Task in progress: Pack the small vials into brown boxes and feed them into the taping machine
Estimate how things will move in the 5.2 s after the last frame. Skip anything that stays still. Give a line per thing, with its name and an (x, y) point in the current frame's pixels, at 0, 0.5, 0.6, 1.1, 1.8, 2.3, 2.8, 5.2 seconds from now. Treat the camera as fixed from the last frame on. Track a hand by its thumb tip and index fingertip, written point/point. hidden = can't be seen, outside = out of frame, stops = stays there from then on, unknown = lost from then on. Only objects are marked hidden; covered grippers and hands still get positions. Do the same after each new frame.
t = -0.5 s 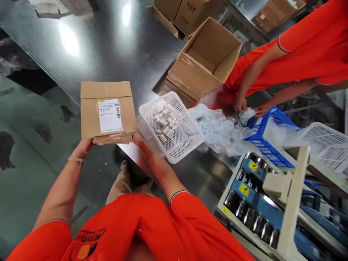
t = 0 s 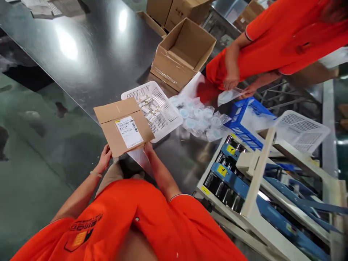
stack of flattened brown boxes: (124, 127) (122, 130) (127, 133) (123, 130) stops
small brown cardboard box: hidden hidden hidden (186, 170) (187, 168) (197, 164) (198, 163) (185, 162)
right hand: (139, 134)/(137, 140) (147, 121)/(146, 121) (153, 122)/(153, 124) (194, 168)/(189, 167) (183, 180)/(180, 173) (193, 167)/(188, 166) (195, 163)/(189, 167) (178, 156)/(182, 156)

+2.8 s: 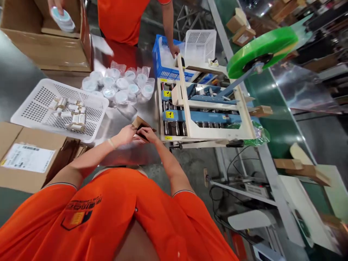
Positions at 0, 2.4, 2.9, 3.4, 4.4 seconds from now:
small brown cardboard box: (141, 127) (133, 134) (129, 134) stops
left hand: (140, 136)/(137, 134) (132, 141)/(131, 135) unknown
right hand: (137, 130)/(138, 136) (124, 135)/(127, 132) (56, 106)/(53, 106) (78, 120)/(76, 117) (129, 134)/(129, 134)

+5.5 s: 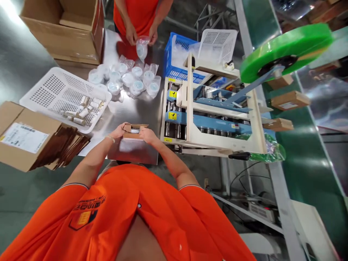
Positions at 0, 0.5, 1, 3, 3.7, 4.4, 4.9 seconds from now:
small brown cardboard box: (134, 131) (134, 133) (159, 104) (278, 125) stops
small brown cardboard box: hidden hidden hidden (131, 136) (134, 135) (132, 133) (121, 130)
left hand: (134, 133)/(133, 126) (134, 138)/(131, 124) (163, 107)/(161, 95) unknown
right hand: (140, 136)/(140, 136) (143, 136)/(140, 129) (149, 139)/(152, 134) (142, 137)/(137, 130) (130, 138)/(127, 141) (130, 141)/(134, 126) unknown

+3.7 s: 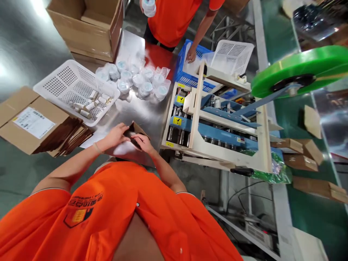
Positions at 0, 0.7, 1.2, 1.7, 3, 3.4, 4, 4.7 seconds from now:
small brown cardboard box: (136, 134) (134, 132) (124, 127) (125, 128) (123, 128) (135, 129) stops
round white jar in plastic bag: hidden (161, 89) (161, 89) (152, 84) hidden hidden hidden hidden
left hand: (130, 137)/(129, 132) (135, 130)/(126, 118) (121, 133)/(121, 117) (120, 136)/(119, 119) (126, 135)/(124, 135) (135, 137)/(131, 139) (138, 137)/(137, 131) (129, 121)/(130, 120)
right hand: (132, 136)/(129, 139) (131, 139)/(137, 125) unknown

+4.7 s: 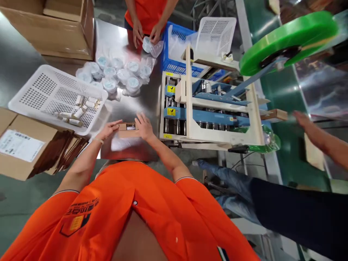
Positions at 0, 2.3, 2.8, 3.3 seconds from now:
small brown cardboard box: hidden (105, 125) (129, 140) (140, 134)
left hand: (124, 124)/(124, 122) (93, 141)/(79, 128) unknown
right hand: (136, 131)/(134, 121) (129, 122)/(127, 121) (141, 135)/(136, 132) (129, 139)/(127, 140)

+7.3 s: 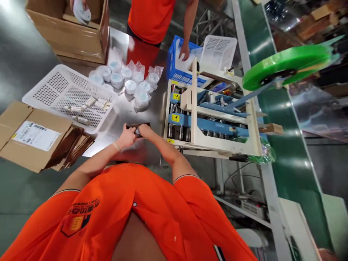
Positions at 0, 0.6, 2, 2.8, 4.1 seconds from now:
small brown cardboard box: (137, 130) (139, 133) (174, 103) hidden (279, 128)
left hand: (138, 140)/(137, 139) (135, 134)/(135, 129) (173, 110)/(171, 97) unknown
right hand: (138, 133)/(137, 134) (143, 134)/(141, 135) (150, 137)/(153, 134) (97, 118)/(96, 117) (143, 140)/(139, 138)

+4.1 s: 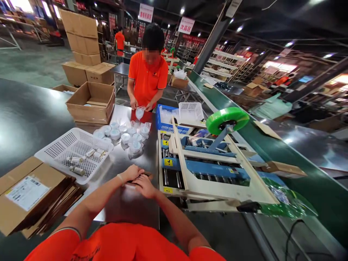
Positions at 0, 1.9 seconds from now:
small brown cardboard box: (139, 179) (115, 178)
round white jar in plastic bag: (135, 150) (125, 148)
right hand: (133, 188)/(129, 186) (127, 150)/(130, 146)

